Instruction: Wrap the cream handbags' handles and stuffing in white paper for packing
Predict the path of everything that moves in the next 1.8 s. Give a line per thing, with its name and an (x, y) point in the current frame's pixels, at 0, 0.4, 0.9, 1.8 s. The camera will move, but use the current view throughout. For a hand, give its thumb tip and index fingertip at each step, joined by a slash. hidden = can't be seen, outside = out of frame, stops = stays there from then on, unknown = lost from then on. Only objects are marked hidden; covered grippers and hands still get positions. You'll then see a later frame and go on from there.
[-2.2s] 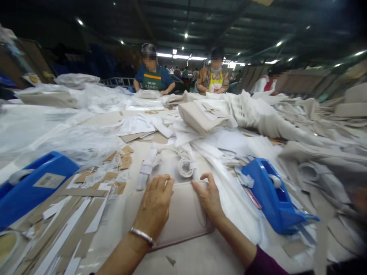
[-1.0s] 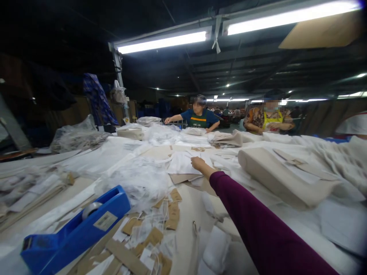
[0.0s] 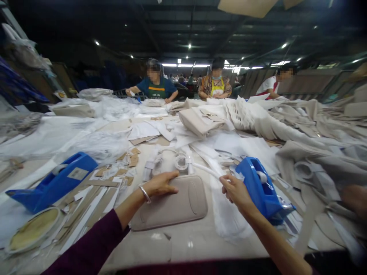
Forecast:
white paper strip: (209, 172) (212, 187) (192, 178) (191, 178)
left hand: (178, 192)/(177, 184) (177, 192)/(182, 175) (179, 195)/(182, 182) (178, 195)/(178, 184)
right hand: (221, 178)/(221, 183) (216, 185)/(216, 191) (206, 185)/(207, 188) (194, 183)/(195, 176)

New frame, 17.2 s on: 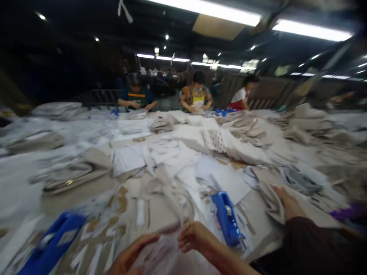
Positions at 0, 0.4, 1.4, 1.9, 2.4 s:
long cream shoulder strap: (175, 241) (161, 263) (199, 207) (190, 198) (190, 197)
right hand: (182, 236)/(182, 235) (168, 257)/(164, 264) (189, 186)/(187, 185) (183, 178)/(182, 178) (182, 174)/(181, 175)

